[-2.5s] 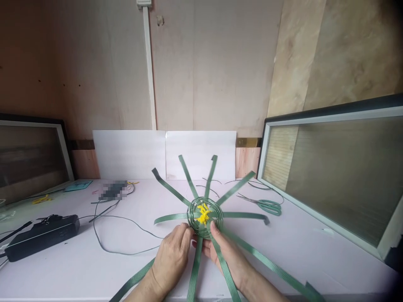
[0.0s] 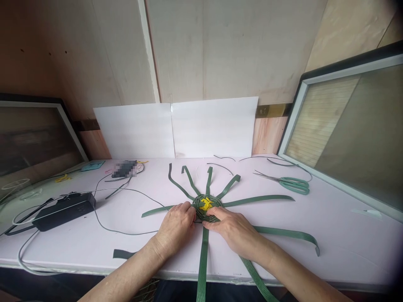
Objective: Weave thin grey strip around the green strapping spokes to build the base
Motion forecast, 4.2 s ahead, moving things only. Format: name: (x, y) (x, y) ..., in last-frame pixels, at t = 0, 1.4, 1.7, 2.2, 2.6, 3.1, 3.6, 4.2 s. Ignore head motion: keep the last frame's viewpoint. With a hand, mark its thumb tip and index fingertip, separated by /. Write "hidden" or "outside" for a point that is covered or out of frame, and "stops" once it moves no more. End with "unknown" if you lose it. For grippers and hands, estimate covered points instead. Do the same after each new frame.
thin grey weaving strip: (123, 232) (175, 260) (131, 223) (128, 214) (137, 197) (139, 189) (143, 190) (148, 191)
left hand: (186, 221)/(192, 222) (152, 265)/(159, 249) (157, 251)/(163, 223) (178, 221)/(187, 221) (190, 203)/(193, 206) (180, 206)/(189, 202) (188, 222)/(190, 220) (188, 221)/(186, 223)
right hand: (217, 226)/(201, 226) (225, 228)/(207, 231) (224, 228)/(205, 229) (221, 227)/(207, 231) (222, 230)/(203, 226) (217, 227)/(202, 223) (214, 228)/(202, 224) (211, 230)/(202, 223)

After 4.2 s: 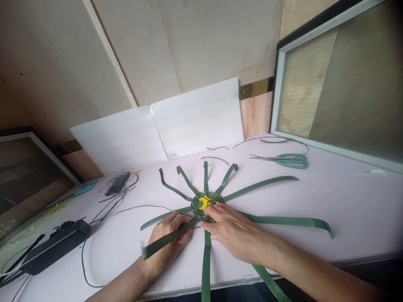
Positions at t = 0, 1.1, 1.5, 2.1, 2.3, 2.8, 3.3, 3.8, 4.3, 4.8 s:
thin grey weaving strip: (139, 206) (137, 200) (129, 207) (126, 216) (122, 217) (124, 215) (124, 231) (116, 240) (158, 249) (118, 273)
left hand: (187, 227)/(186, 230) (192, 212)/(192, 215) (194, 212)/(196, 214) (201, 210)/(201, 218) (202, 211)/(201, 219) (193, 217)/(194, 222) (181, 230)/(196, 223) (169, 231)/(165, 246) (143, 264)/(148, 257) (172, 234)/(181, 234)
right hand: (213, 232)/(202, 227) (217, 231)/(201, 228) (219, 229)/(205, 227) (221, 215)/(211, 224) (220, 217)/(206, 221) (221, 218)/(205, 218) (224, 215)/(203, 219) (219, 220)/(206, 221) (223, 221)/(209, 223) (221, 220)/(206, 221)

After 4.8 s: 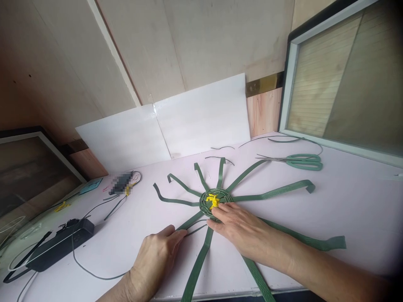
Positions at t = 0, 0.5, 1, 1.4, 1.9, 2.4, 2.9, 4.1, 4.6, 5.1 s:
thin grey weaving strip: (120, 276) (125, 273) (130, 221) (136, 220) (133, 234) (131, 228) (185, 242) hidden (122, 244) (128, 232)
left hand: (175, 237)/(184, 237) (182, 234)/(193, 223) (190, 202)/(194, 207) (193, 210)/(195, 214) (184, 222)/(192, 219) (188, 220)/(193, 219) (173, 239)/(176, 235) unknown
right hand: (227, 224)/(211, 224) (225, 225)/(214, 226) (227, 225)/(211, 224) (212, 247)/(216, 229) (213, 249)/(211, 226) (213, 248)/(212, 226) (213, 248)/(211, 224) (211, 237)/(213, 228) (213, 243)/(207, 222) (214, 244)/(207, 223)

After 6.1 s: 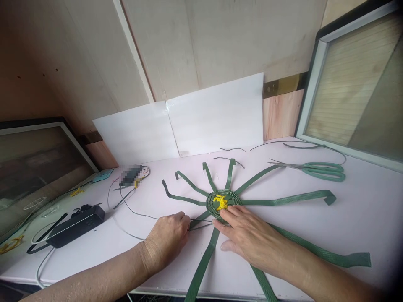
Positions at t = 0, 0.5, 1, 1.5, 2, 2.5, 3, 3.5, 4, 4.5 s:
thin grey weaving strip: (139, 238) (120, 244) (146, 209) (166, 204) (162, 199) (167, 196) (173, 175) (173, 169) (192, 164) (183, 171)
left hand: (182, 230)/(185, 234) (175, 234)/(178, 231) (173, 232)/(177, 226) (185, 225)/(189, 228) (205, 227)/(202, 227) (203, 206)/(207, 210) (207, 205)/(206, 210) (208, 204)/(201, 206) (205, 204)/(203, 210) (205, 205)/(207, 209)
right hand: (219, 245)/(214, 223) (219, 243)/(214, 223) (219, 243)/(214, 225) (218, 248)/(215, 225) (218, 248)/(215, 226) (219, 248)/(216, 225) (225, 216)/(228, 227) (209, 206)/(209, 210) (208, 201)/(209, 203) (206, 203)/(208, 207)

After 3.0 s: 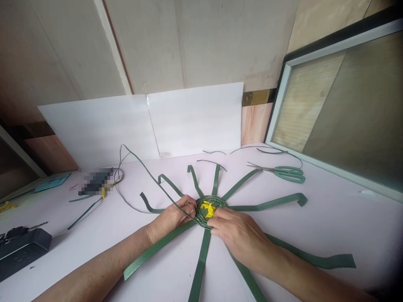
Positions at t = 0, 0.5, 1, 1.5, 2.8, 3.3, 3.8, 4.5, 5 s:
green strapping woven base with yellow center: (210, 211) (208, 213) (209, 214) (210, 212) (204, 206) (202, 203) stops
thin grey weaving strip: (154, 182) (155, 174) (177, 168) (167, 176) (137, 208) (129, 218) (128, 224) (128, 222) (121, 225)
left hand: (194, 215)/(192, 220) (195, 213)/(188, 217) (191, 213)/(189, 220) (192, 215)/(194, 218) (190, 215)/(188, 225) (188, 215)/(190, 222) (189, 217)/(192, 221) (175, 226)/(178, 237) (177, 220)/(179, 228)
right hand: (214, 226)/(218, 238) (196, 215)/(197, 221) (194, 209)/(197, 212) (192, 212)/(195, 217) (209, 223)/(203, 196) (228, 183)/(218, 175) (205, 215)/(191, 217) (208, 217)/(192, 218) (211, 219)/(193, 221)

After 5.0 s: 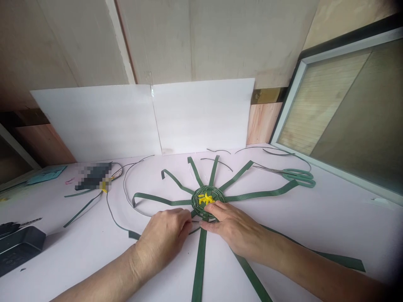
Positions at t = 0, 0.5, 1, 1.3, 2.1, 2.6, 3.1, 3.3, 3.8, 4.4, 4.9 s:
thin grey weaving strip: (123, 226) (120, 227) (119, 222) (120, 206) (124, 201) (127, 193) (128, 192) (126, 213) (101, 253) (92, 240) (107, 218)
left hand: (184, 223)/(186, 231) (170, 222)/(174, 222) (165, 222)/(169, 226) (166, 219)/(166, 225) (174, 221)/(173, 222) (168, 210)/(170, 215) (167, 208)/(164, 217) (154, 230)/(150, 244) (149, 252)/(151, 264) (132, 237)/(145, 242) (140, 227)/(146, 236)
right hand: (220, 222)/(200, 223) (207, 239)/(200, 225) (206, 243)/(201, 225) (206, 243)/(201, 225) (207, 248)/(200, 229) (209, 243)/(200, 227) (208, 240)/(199, 226) (210, 239)/(199, 226) (217, 228)/(196, 217) (211, 236)/(195, 227) (207, 240)/(196, 229)

